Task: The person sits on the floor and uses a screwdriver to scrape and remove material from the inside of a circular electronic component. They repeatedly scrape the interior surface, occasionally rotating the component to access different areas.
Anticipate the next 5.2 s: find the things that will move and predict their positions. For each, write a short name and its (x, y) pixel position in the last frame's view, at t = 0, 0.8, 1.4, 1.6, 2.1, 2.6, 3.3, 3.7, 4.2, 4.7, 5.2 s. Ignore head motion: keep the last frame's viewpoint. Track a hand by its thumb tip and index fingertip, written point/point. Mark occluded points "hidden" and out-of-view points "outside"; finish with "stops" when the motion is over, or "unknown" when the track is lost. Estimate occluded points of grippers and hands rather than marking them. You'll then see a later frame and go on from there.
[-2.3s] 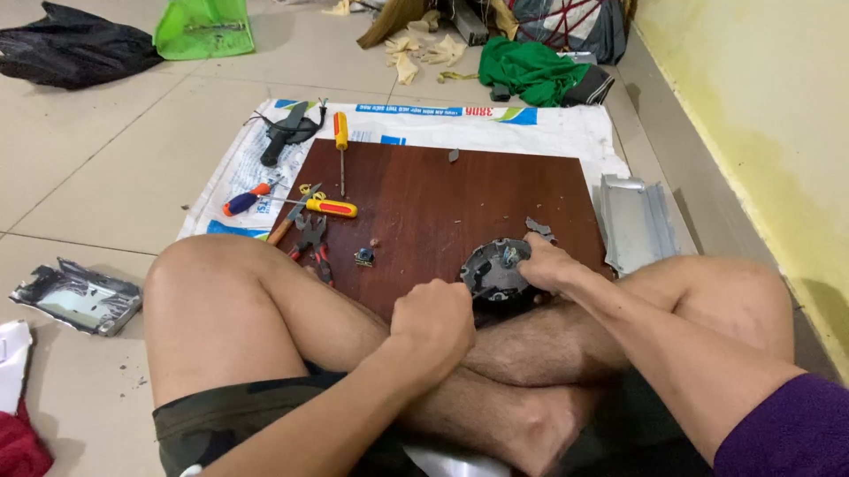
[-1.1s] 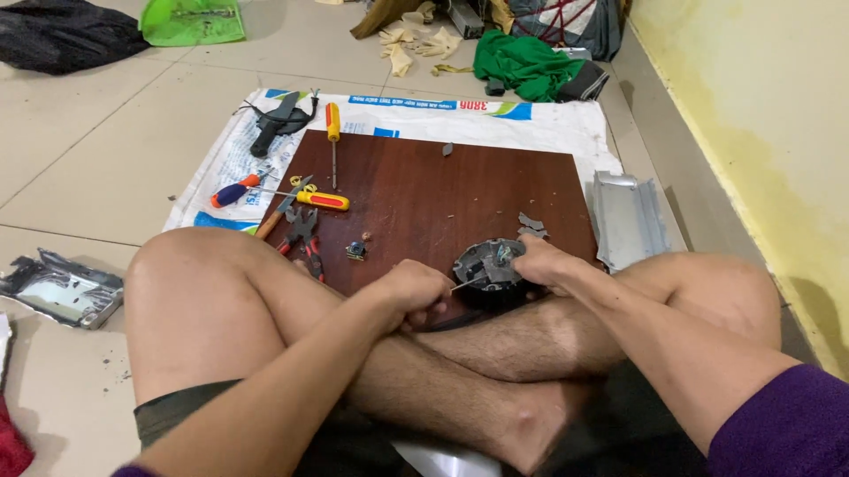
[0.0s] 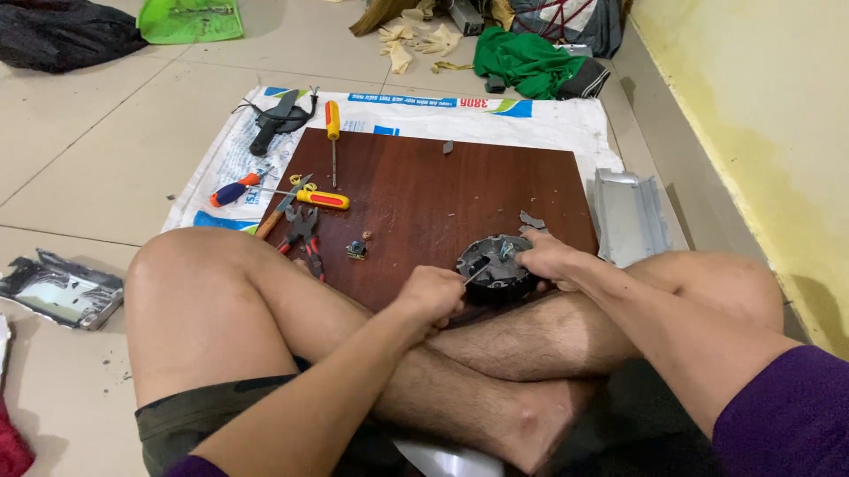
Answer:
blue-handled screwdriver: (467, 280) (440, 292) (461, 296) (472, 298) (488, 291) (461, 290) (441, 271) (444, 282) stops
gray potting fragment: hidden hidden hidden hidden hidden (521, 210) (586, 238) (624, 254) stops
left hand: (459, 288)/(467, 295) (427, 294)/(422, 296) (440, 302)/(451, 297) (441, 304)/(452, 299) (445, 307)/(455, 302) (435, 302)/(444, 299) (421, 277)/(428, 275) (415, 289)/(428, 290) (411, 291)/(420, 297) stops
right hand: (514, 259)/(521, 239) (508, 260)/(509, 238) (514, 255)/(521, 237) (494, 245)/(516, 226) (502, 261)/(523, 270) (520, 214)/(515, 243) (513, 267)/(507, 260) (507, 264)/(514, 252) (523, 268)/(527, 253) (519, 260)/(514, 239) (519, 257)/(517, 251)

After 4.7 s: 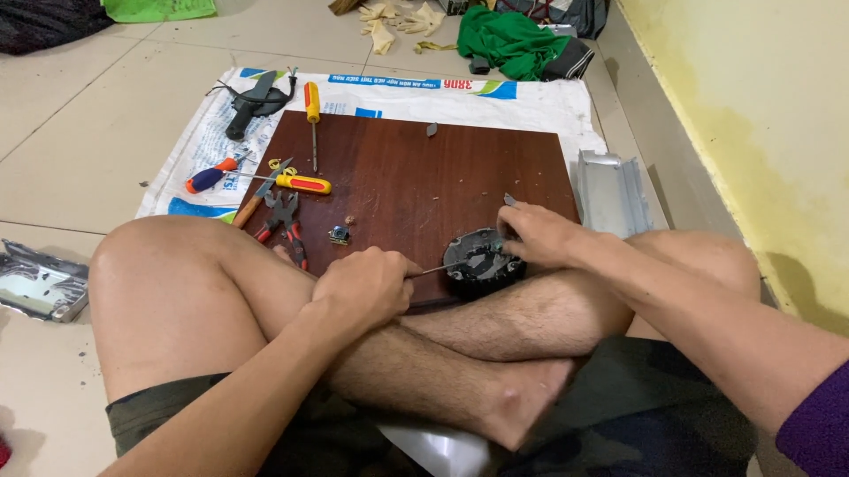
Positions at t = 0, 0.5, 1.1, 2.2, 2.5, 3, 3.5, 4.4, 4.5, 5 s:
round black electronic housing: (483, 262) (485, 261) (481, 263) (487, 243) (490, 240) (489, 253) (495, 259) (492, 261) (488, 260) (478, 261)
blue-handled screwdriver: (426, 272) (427, 269) (430, 277) (411, 245) (398, 238) (432, 216) stops
left hand: (402, 282)/(409, 285) (402, 282)/(413, 286) (405, 285)/(416, 290) (400, 261)/(403, 258) (394, 260)/(379, 258) (488, 253)/(477, 238) (489, 247)/(487, 240) (480, 244)/(473, 245) (476, 243)/(473, 248) (471, 248)/(467, 248)
right hand: (509, 248)/(505, 227) (509, 245)/(507, 239) (498, 259)/(506, 251) (508, 243)/(512, 198) (496, 241)/(524, 215) (499, 245)/(495, 220) (505, 246)/(501, 235) (502, 238)/(501, 232) (500, 240)/(501, 234) (499, 240)/(494, 234)

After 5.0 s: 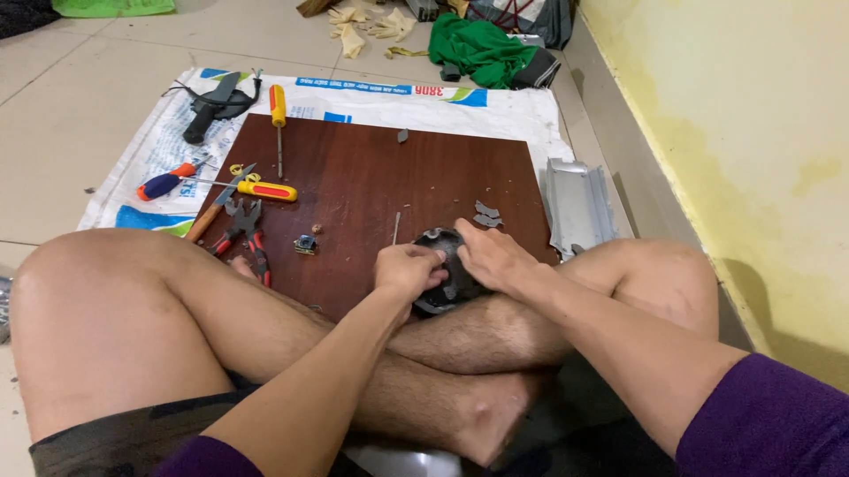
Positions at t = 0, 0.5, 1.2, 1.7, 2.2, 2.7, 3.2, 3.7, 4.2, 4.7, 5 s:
round black electronic housing: (446, 270) (450, 268) (447, 269) (451, 272) (445, 273) (436, 255) (446, 263) (439, 251) stops
blue-handled screwdriver: (395, 231) (395, 231) (395, 231) (395, 231) (395, 231) (395, 231) (395, 231) (395, 231) (395, 231) (394, 263) (384, 247)
bunch of gray potting scraps: (487, 215) (487, 215) (487, 215) (487, 215) (487, 215) (487, 215) (487, 215) (487, 215) (487, 215) (487, 215) (476, 144)
gray potting fragment: (578, 249) (578, 249) (578, 249) (578, 249) (578, 249) (578, 249) (578, 249) hidden hidden hidden (440, 115)
left hand: (438, 257)/(435, 257) (432, 266)/(433, 251) (441, 257)/(436, 248) (445, 261)/(442, 256) (439, 263)/(429, 262) (428, 255)/(419, 263) (446, 246)/(440, 230) (391, 254)/(391, 251) (387, 265)/(389, 265) (379, 300)/(370, 295) (385, 267)/(363, 278)
right hand: (467, 250)/(462, 243) (471, 252)/(468, 244) (467, 254)/(465, 242) (460, 253)/(457, 241) (460, 252)/(456, 248) (452, 247)/(453, 213) (465, 247)/(455, 236) (587, 207)/(594, 206) (564, 232)/(572, 228) (488, 258)/(482, 257) (476, 206)/(481, 194)

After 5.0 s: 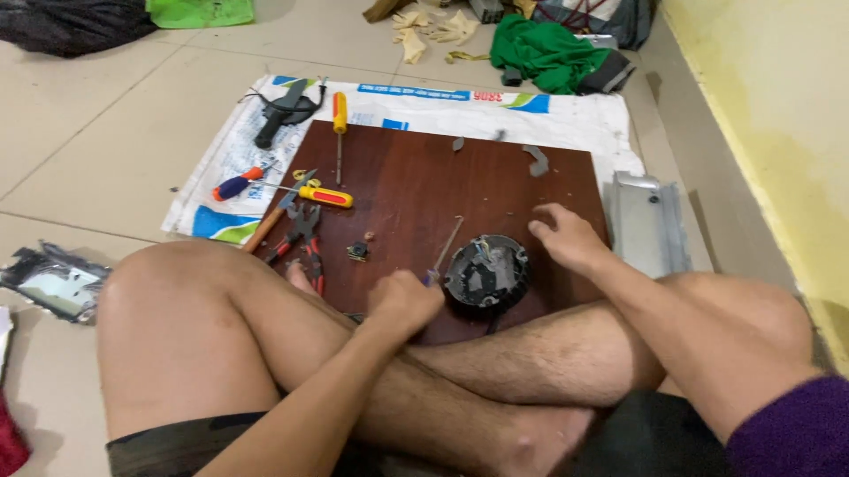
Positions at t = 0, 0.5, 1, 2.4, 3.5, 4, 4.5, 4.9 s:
round black electronic housing: (487, 274) (482, 266) (491, 277) (502, 291) (490, 295) (481, 283) stops
blue-handled screwdriver: (435, 269) (398, 275) (410, 302) (429, 284) (438, 268) (413, 254) (409, 276) (427, 284)
gray potting fragment: (500, 134) (478, 143) stops
left hand: (435, 285)/(411, 293) (398, 271)/(386, 276) (397, 292)/(402, 295) (423, 287)/(424, 283) (427, 258)/(413, 266) (401, 247)/(381, 239) (406, 267)/(370, 265) (416, 275)/(390, 275)
right hand: (532, 224)/(538, 211) (516, 256)/(527, 241) (524, 271)/(531, 250) (529, 282)/(521, 270) (512, 278)/(490, 258) (513, 272)/(506, 245) (514, 271)/(520, 253) (515, 270)/(524, 257)

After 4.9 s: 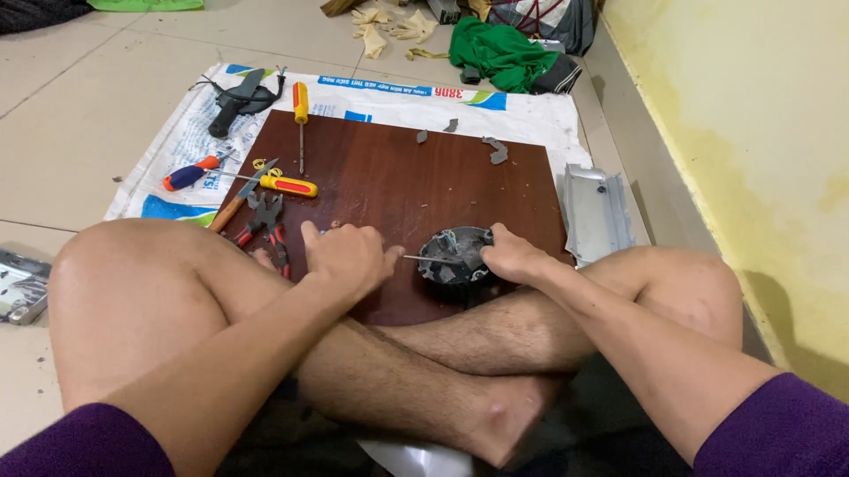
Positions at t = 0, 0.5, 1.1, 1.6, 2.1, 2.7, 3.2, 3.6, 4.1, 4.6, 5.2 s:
round black electronic housing: (456, 262) (463, 268) (465, 265) (462, 271) (464, 269) (465, 267) (465, 267) (467, 267) (476, 264) (471, 267) (463, 261)
blue-handled screwdriver: (407, 257) (412, 260) hidden hidden hidden hidden (439, 271) (433, 276) (449, 274) (448, 272) (438, 265)
left hand: (395, 252)/(369, 254) (399, 256)/(367, 260) (408, 277)/(399, 284) (410, 298)/(405, 301) (431, 301)/(432, 303) (431, 294)/(432, 299) (417, 285)/(427, 302) (419, 311)/(423, 297) (435, 280)/(442, 280) (436, 290)/(438, 276) (423, 284)/(435, 276)

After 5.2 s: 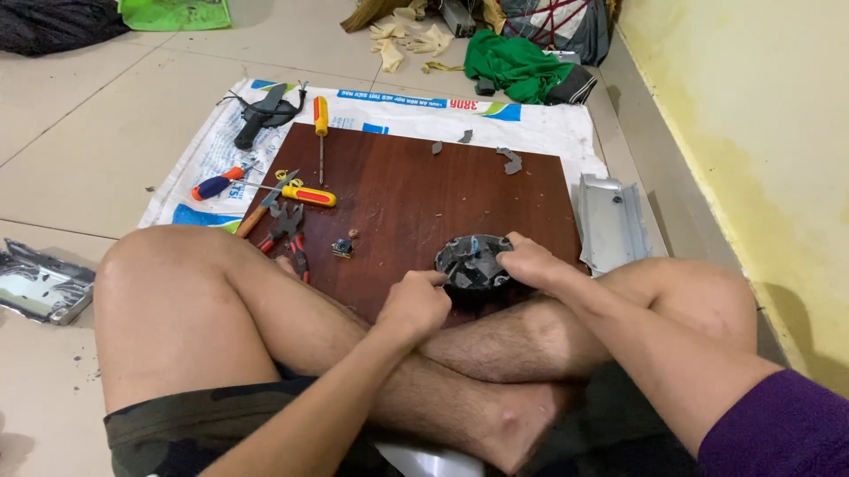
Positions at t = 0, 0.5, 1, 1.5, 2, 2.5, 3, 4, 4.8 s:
blue-handled screwdriver: (451, 272) (450, 274) (454, 277) (447, 277) (444, 284) hidden hidden (459, 298) (459, 292)
gray potting fragment: hidden hidden (490, 211) (484, 134) stops
left hand: (437, 290)/(448, 283) (436, 293)/(446, 285) (441, 300)/(450, 293) (439, 298)/(442, 289) (422, 309)/(432, 298) (450, 299)/(435, 292) (450, 314)/(442, 308) (459, 315)/(462, 312) (427, 322)/(434, 322)
right hand: (501, 260)/(503, 247) (477, 249)/(475, 250) (498, 207)/(498, 209) (472, 276)/(516, 266) (487, 256)/(489, 241) (491, 255)/(491, 246) (491, 258)/(492, 249) (493, 257)/(490, 263) (494, 265)/(500, 258)

